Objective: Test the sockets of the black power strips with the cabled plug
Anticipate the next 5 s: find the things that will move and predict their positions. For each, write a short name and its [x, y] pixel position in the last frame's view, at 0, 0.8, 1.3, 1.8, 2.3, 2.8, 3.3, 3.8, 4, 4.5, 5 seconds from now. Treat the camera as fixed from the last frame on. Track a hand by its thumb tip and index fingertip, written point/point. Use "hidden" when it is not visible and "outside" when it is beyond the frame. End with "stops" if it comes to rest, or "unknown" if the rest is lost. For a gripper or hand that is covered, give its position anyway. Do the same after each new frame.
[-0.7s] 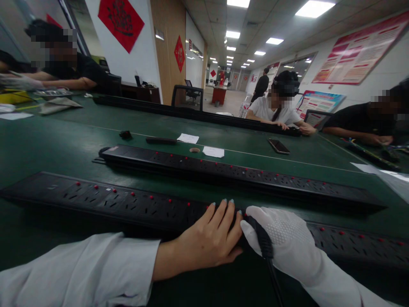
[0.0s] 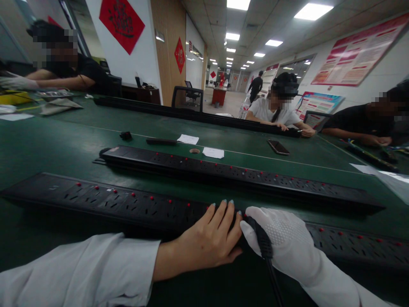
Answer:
right hand: [248, 225]/[250, 214] [248, 224]/[249, 213] [247, 223]/[250, 214] [247, 224]/[250, 216] [248, 226]/[250, 216] [247, 226]/[247, 216] [248, 227]/[244, 215] [248, 227]/[245, 215] [247, 226]/[245, 216] [248, 227]/[246, 222] [247, 227]/[245, 220]

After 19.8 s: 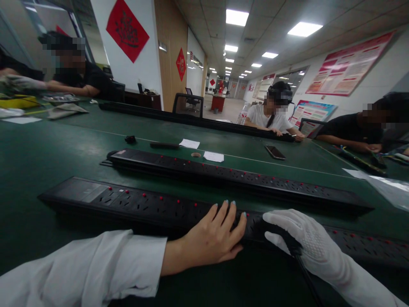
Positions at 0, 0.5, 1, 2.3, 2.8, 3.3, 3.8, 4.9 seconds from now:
black plug with cable: [280, 235] [300, 219] [263, 222] [257, 231] stops
right hand: [271, 232]/[265, 214] [287, 224]/[280, 196] [255, 217]/[246, 200] [254, 233]/[251, 212] stops

